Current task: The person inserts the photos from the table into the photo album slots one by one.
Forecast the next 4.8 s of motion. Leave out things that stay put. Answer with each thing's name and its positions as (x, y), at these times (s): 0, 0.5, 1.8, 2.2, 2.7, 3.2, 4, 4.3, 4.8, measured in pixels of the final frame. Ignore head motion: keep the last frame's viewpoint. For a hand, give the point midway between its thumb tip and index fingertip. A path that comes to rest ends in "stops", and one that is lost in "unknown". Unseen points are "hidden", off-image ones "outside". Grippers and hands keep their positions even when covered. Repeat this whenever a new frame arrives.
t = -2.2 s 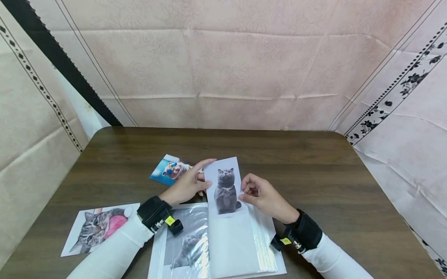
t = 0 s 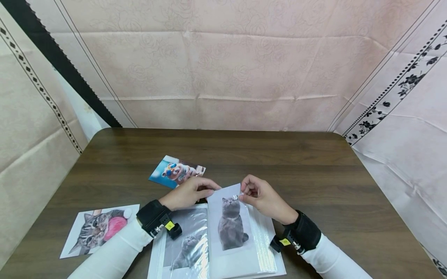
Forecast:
grey cat photo: (229, 222) (231, 227) (232, 239) (232, 239) (227, 236) (216, 233) hidden hidden hidden
photo album sleeve page: (233, 239) (233, 238) (234, 238) (233, 238) (229, 235) (217, 233) (194, 238) (186, 240) (184, 240)
left hand: (216, 190) (217, 194) (223, 203) (224, 202) (222, 200) (210, 196) (193, 198) (190, 202) (180, 208)

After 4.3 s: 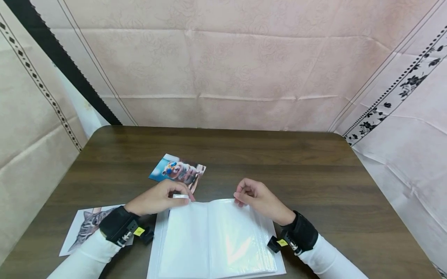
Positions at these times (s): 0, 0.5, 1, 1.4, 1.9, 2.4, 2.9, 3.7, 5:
hamster with sunglasses photo: (177, 171) (177, 171) (177, 171) (177, 171) (177, 171) (177, 171) (175, 173) (182, 167) (200, 161)
left hand: (190, 201) (181, 207) (178, 209) (180, 207) (182, 206) (183, 207) (182, 207) (176, 210) (181, 205)
right hand: (234, 197) (234, 196) (227, 198) (216, 193) (203, 181) (189, 172) (186, 168) (192, 163) (213, 157)

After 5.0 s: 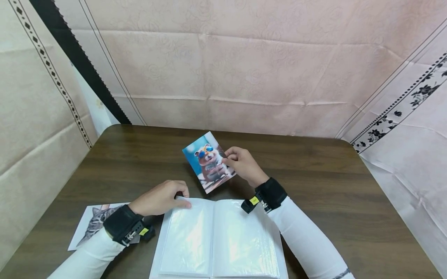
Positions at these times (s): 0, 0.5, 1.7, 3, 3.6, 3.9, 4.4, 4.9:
hamster with sunglasses photo: (209, 162) (211, 164) (208, 163) (199, 171) (196, 173) (197, 173) stops
left hand: (188, 205) (191, 205) (185, 203) (180, 200) stops
right hand: (221, 159) (224, 163) (219, 171) (211, 178) stops

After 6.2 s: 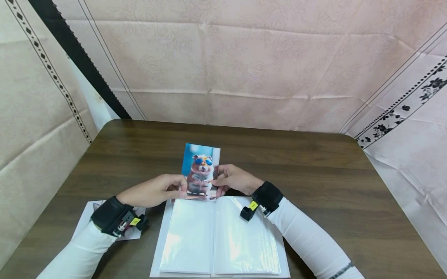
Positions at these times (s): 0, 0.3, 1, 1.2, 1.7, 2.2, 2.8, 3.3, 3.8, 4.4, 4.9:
left hand: (184, 196) (186, 196) (189, 204) (188, 204) (190, 200) (192, 204) (193, 201) (192, 199) (191, 196) (192, 178) (191, 178)

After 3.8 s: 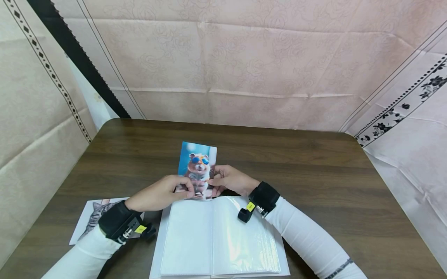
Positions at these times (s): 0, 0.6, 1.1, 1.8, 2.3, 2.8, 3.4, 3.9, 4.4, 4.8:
left hand: (190, 195) (192, 177) (190, 177) (195, 184) (189, 205) (188, 207) (184, 203) (182, 201) stops
right hand: (205, 180) (208, 177) (209, 180) (204, 159) (204, 161) (206, 160) (214, 155) (214, 160) stops

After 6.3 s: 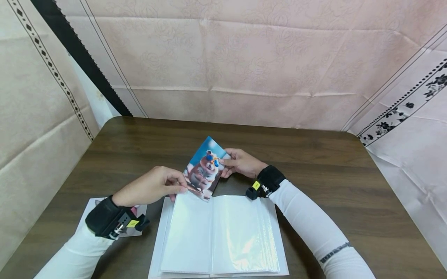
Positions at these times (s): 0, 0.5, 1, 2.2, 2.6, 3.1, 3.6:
hamster with sunglasses photo: (205, 168) (206, 168) (205, 167) (202, 171) (200, 175) (200, 175) (198, 180)
right hand: (216, 161) (217, 159) (216, 157) (212, 162) (210, 163) (201, 152) (199, 155)

